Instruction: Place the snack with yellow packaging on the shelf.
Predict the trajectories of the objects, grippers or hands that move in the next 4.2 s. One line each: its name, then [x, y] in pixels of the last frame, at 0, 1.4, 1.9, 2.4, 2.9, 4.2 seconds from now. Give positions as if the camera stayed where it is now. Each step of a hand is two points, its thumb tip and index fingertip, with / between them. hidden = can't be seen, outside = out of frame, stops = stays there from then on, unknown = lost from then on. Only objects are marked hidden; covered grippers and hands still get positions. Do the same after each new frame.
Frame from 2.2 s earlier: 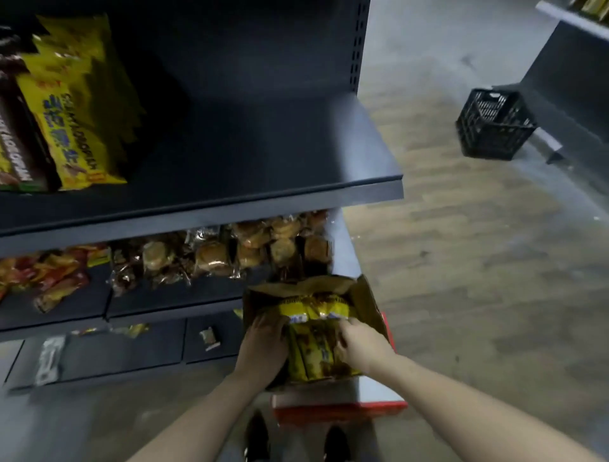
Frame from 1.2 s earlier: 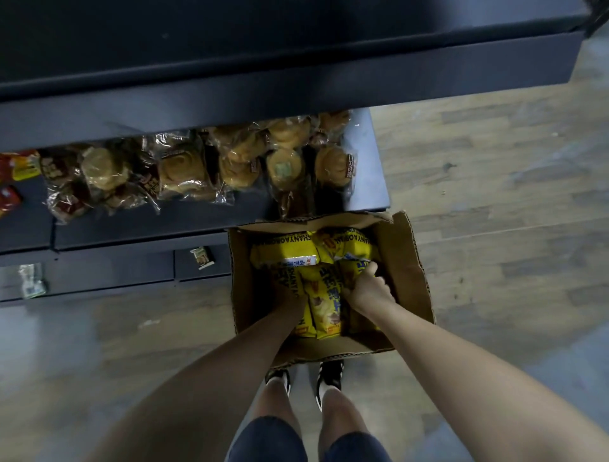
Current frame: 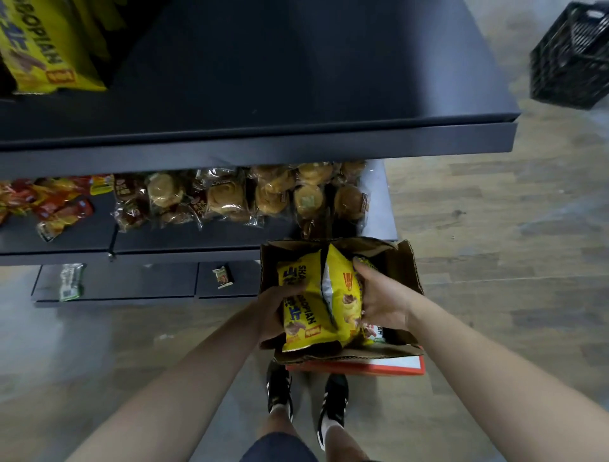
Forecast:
yellow snack bag: [304, 303] [88, 28] outside outside outside outside
yellow snack bag: [344, 293] [246, 106] outside outside outside outside
left hand: [310, 288]/[314, 291] outside [173, 28]/outside outside outside outside
right hand: [349, 262]/[329, 284] outside outside outside outside outside

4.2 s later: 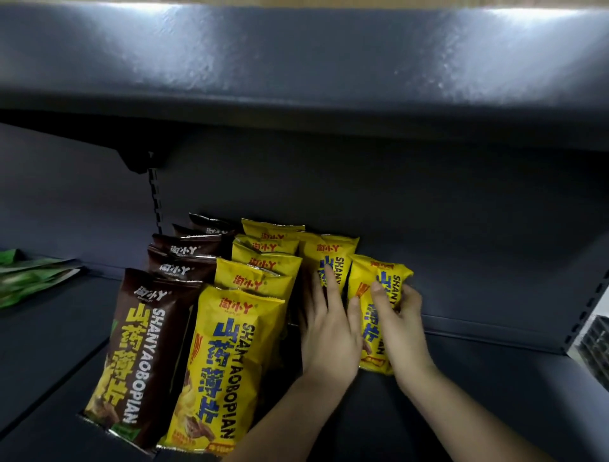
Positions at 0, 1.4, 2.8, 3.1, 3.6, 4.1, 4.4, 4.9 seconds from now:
yellow snack bag: [328, 269] [331, 245] [331, 245] [331, 245] [331, 245] [331, 245] [331, 245] hidden
yellow snack bag: [375, 312] [330, 297] [325, 306] [322, 300] stops
left hand: [356, 298]/[323, 262] [344, 344]/[319, 304] [261, 397]/[269, 321] [260, 397]/[259, 323] [261, 396]/[255, 323] outside outside outside
right hand: [373, 280]/[382, 279] [308, 310]/[335, 285] [329, 327]/[351, 272] [314, 365]/[311, 293] [308, 361]/[313, 310] outside/[363, 454] unknown

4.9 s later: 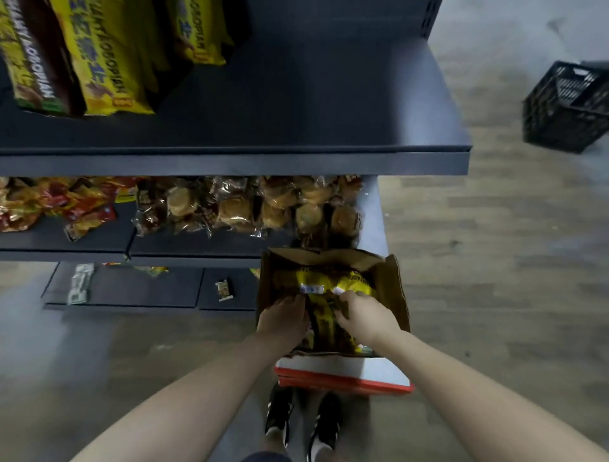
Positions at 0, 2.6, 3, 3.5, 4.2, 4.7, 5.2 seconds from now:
yellow snack bag: hidden [306, 341] [303, 331] [298, 301] [295, 299] [303, 330] [303, 330]
yellow snack bag: [303, 282] [295, 271] [320, 285] [319, 295] [320, 303] [335, 296] [323, 285]
left hand: [306, 305]/[301, 301] [309, 305]/[297, 308] [311, 300]/[300, 299] [309, 279]/[298, 277] [311, 268]/[307, 277] [331, 270]/[314, 253] [321, 310]/[320, 290]
right hand: [338, 311]/[341, 300] [308, 278]/[306, 264] [325, 292]/[328, 271] [318, 295]/[329, 282] [303, 307]/[314, 297] [341, 305]/[324, 279] [338, 252]/[339, 246]

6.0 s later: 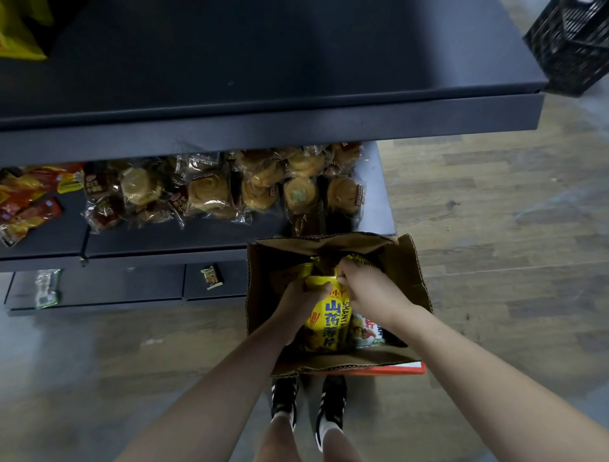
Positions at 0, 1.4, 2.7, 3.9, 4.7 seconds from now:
yellow snack bag: [291, 281] [300, 305] [245, 261] outside outside
yellow snack bag: [326, 312] [334, 303] [301, 259] outside outside
left hand: [335, 284]/[330, 285] [313, 282]/[288, 289] [200, 197]/[245, 202] outside outside
right hand: [342, 279]/[343, 278] [314, 280]/[331, 277] [300, 202]/[277, 219] outside outside

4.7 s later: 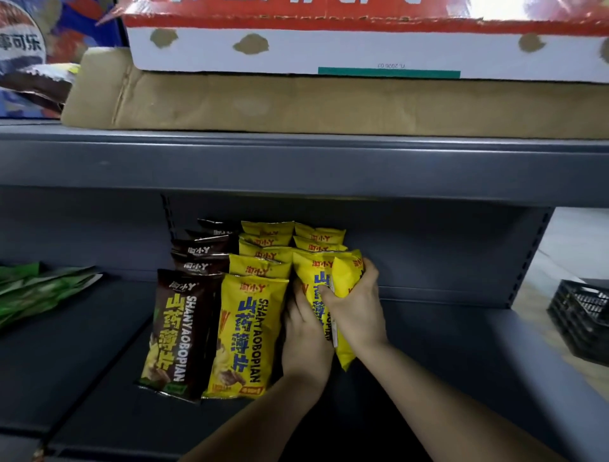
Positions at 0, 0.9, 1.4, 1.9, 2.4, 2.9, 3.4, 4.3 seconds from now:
yellow snack bag: [315, 286] [308, 278] [319, 259] stops
yellow snack bag: [346, 303] [335, 291] [324, 295] [320, 289] [317, 308] [316, 321] stops
left hand: [326, 324]/[295, 279] [351, 330]/[333, 279] [340, 346]/[300, 305] [323, 331]/[296, 301] [330, 358]/[287, 313] [284, 389]/[297, 338] [272, 372]/[270, 308] [297, 401]/[296, 371]
right hand: [319, 285]/[361, 255] [310, 286]/[356, 254] [306, 287]/[336, 280] [296, 288]/[334, 272] [298, 321]/[316, 296] [305, 327]/[341, 292] [306, 385]/[299, 319] [319, 382]/[314, 353]

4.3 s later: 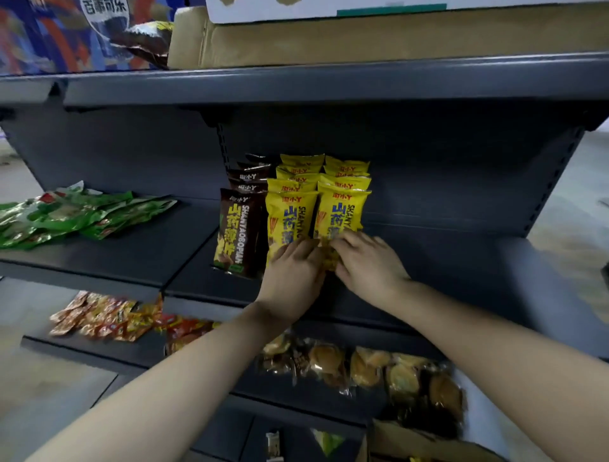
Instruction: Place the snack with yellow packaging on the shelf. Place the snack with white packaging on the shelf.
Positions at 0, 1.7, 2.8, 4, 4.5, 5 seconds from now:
left hand: [320, 266]/[321, 254] outside [398, 459]/outside [395, 455]/outside [426, 452]/outside outside
right hand: [338, 262]/[335, 245] [431, 461]/outside outside outside [472, 456]/outside [435, 450]/[432, 457]

